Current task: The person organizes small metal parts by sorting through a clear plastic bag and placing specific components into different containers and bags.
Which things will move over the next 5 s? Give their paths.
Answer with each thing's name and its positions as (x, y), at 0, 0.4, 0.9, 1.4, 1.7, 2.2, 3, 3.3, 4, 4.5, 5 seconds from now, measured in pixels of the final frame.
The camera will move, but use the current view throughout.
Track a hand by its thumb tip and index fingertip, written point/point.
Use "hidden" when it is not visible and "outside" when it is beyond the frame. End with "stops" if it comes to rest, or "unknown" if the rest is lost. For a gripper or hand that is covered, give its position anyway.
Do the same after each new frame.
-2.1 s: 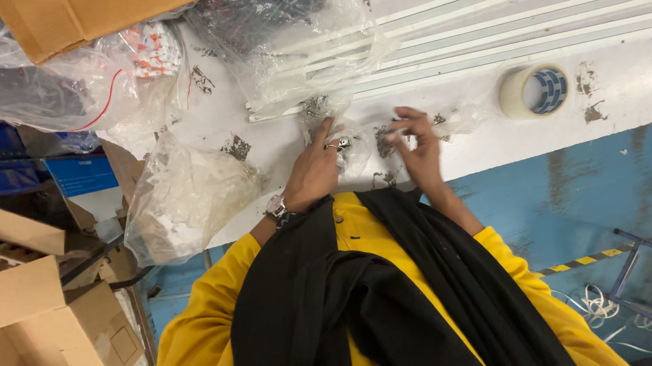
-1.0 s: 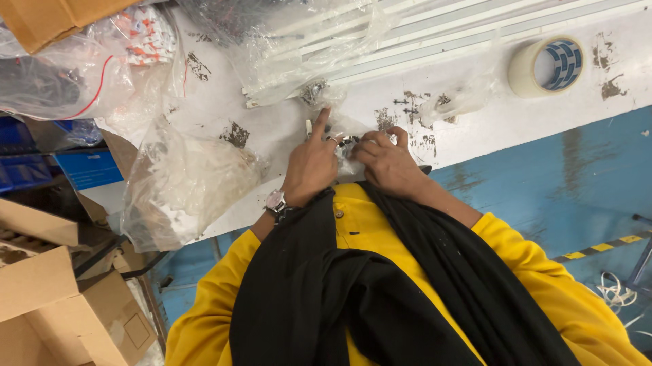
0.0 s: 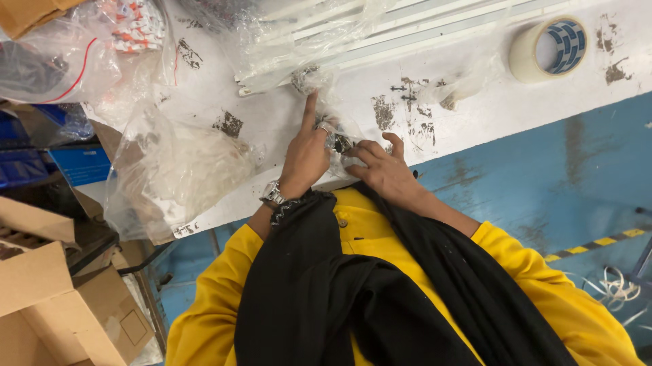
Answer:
clear plastic bag of mixed metal parts: (341, 149) (318, 135) (308, 135) (301, 135) (297, 139) (303, 141) (316, 123) (305, 132) (310, 140) (314, 146) (319, 139)
left hand: (322, 146)/(334, 122) (302, 125)/(303, 124) (297, 136)/(293, 119) (290, 147)/(275, 119) (280, 151)/(278, 126) (282, 148)/(283, 126) (303, 133)/(286, 99) (289, 144)/(277, 105) (290, 159)/(287, 123) (291, 173)/(292, 125) (315, 175)/(318, 128)
right hand: (365, 176)/(351, 170) (344, 171)/(320, 150) (345, 154)/(320, 150) (341, 147)/(314, 138) (338, 152)/(310, 138) (350, 161)/(319, 142) (345, 142)/(323, 102) (346, 151)/(317, 117) (362, 157)/(331, 129) (364, 161)/(332, 135) (383, 161)/(350, 142)

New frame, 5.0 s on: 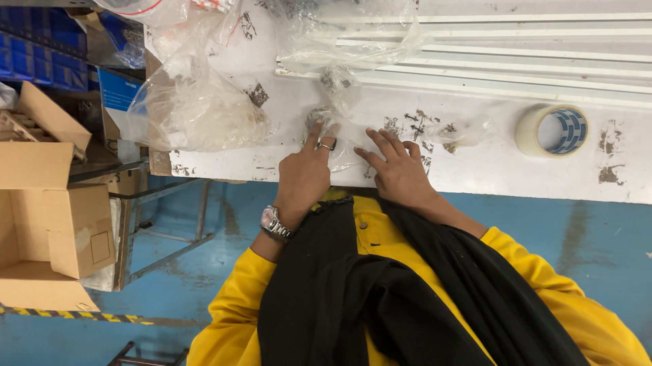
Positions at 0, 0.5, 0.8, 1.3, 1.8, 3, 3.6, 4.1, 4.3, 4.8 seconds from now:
clear plastic bag of mixed metal parts: (332, 135) (333, 136) (333, 136) (330, 144) (333, 152) (340, 153) (340, 153) (343, 155) (345, 154) (349, 154)
left hand: (317, 166)/(334, 124) (317, 170)/(332, 127) (320, 171)/(336, 129) (291, 153)/(289, 140) (292, 168)/(293, 155) (316, 175)/(312, 167) (318, 174)/(313, 169) stops
right hand: (383, 175)/(359, 147) (381, 175)/(355, 156) (382, 174)/(359, 159) (396, 175)/(374, 161) (350, 159)/(343, 136) (344, 174)/(332, 162) (327, 168)/(325, 156) (357, 160)/(353, 152) (366, 167)/(361, 154) (431, 144)/(430, 137)

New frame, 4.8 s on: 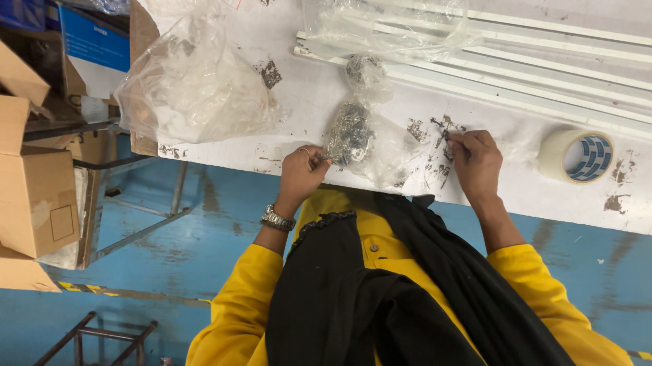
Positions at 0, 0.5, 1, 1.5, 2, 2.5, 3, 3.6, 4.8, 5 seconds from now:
small black metal piece: (446, 135) (420, 135) stops
left hand: (329, 162)/(323, 156) (322, 160)/(317, 154) (322, 161)/(317, 155) (322, 166)/(318, 151) (322, 163)/(318, 151) (322, 162)/(318, 155) (319, 160)/(316, 154) (323, 160)/(317, 152) (344, 164)/(341, 133) (349, 171)/(340, 134)
right hand: (452, 142)/(453, 135) (449, 148)/(448, 139) (391, 170)/(376, 158) (352, 161)/(352, 131) (366, 154)/(361, 142) (378, 174)/(363, 157) (374, 171)/(359, 158) (368, 164)/(351, 133) (380, 189)/(370, 161) (393, 190)/(384, 182)

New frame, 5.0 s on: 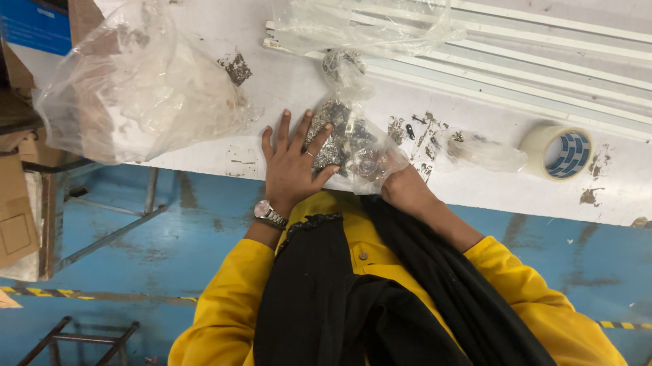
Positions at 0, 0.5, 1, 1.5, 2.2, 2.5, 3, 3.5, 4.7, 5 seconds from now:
left hand: (338, 166)/(329, 127) (326, 158)/(327, 125) (323, 155)/(323, 124) unknown
right hand: (383, 184)/(373, 175) (385, 184)/(386, 183) (384, 180)/(371, 171) (378, 187)/(351, 162) (370, 167)/(356, 134) (363, 167)/(339, 142) (344, 158)/(330, 129) (355, 170)/(338, 148) (347, 136)/(344, 127) (355, 146)/(355, 136)

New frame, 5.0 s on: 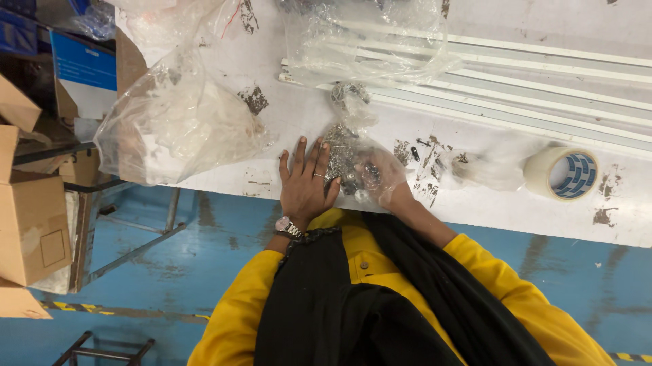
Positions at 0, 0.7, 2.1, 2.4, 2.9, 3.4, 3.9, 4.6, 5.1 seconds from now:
left hand: (337, 179)/(325, 143) (337, 177)/(326, 142) (340, 155)/(342, 138) (343, 163)/(345, 147) (341, 152)/(345, 137) (334, 123)/(351, 92) (317, 112)/(320, 100) (321, 130)/(327, 102) (339, 114)/(348, 87)
right hand: (359, 167)/(358, 158) (394, 188)/(383, 170) (428, 184)/(411, 186) (424, 154)/(406, 159) (364, 139)/(363, 99) (355, 126)/(351, 104) (359, 127)/(357, 99) (349, 134)/(358, 120) (393, 108)/(374, 96)

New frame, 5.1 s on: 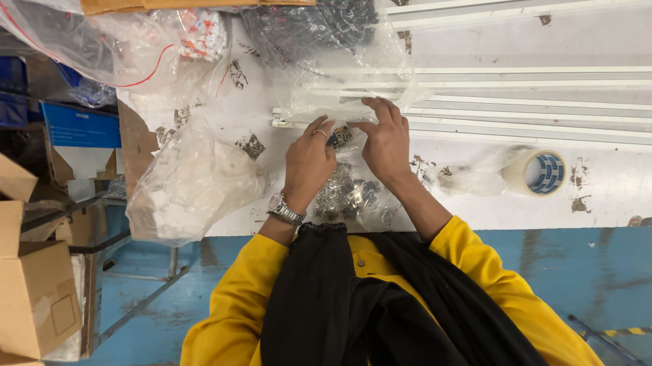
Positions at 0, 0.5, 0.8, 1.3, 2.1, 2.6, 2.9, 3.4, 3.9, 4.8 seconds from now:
small clear bag of screws: (342, 134) (351, 133) (345, 132) (346, 134) (342, 137) (341, 143) (343, 145) (346, 148) (351, 147) (358, 148)
left hand: (324, 148)/(329, 122) (342, 143)/(343, 121) (327, 141)/(332, 112) (325, 149)/(337, 120) (325, 144)/(332, 110) (324, 153)/(329, 116) (326, 155)/(329, 118) (331, 157)/(329, 121) (332, 153)/(334, 125) (339, 158)/(348, 127)
right hand: (373, 136)/(354, 127) (364, 135)/(368, 129) (367, 136)/(354, 127) (376, 147)/(367, 131) (358, 145)/(354, 130) (355, 153)/(345, 132) (357, 155)/(347, 134) (354, 165)/(347, 141) (368, 168)/(358, 163) (365, 167)/(364, 146)

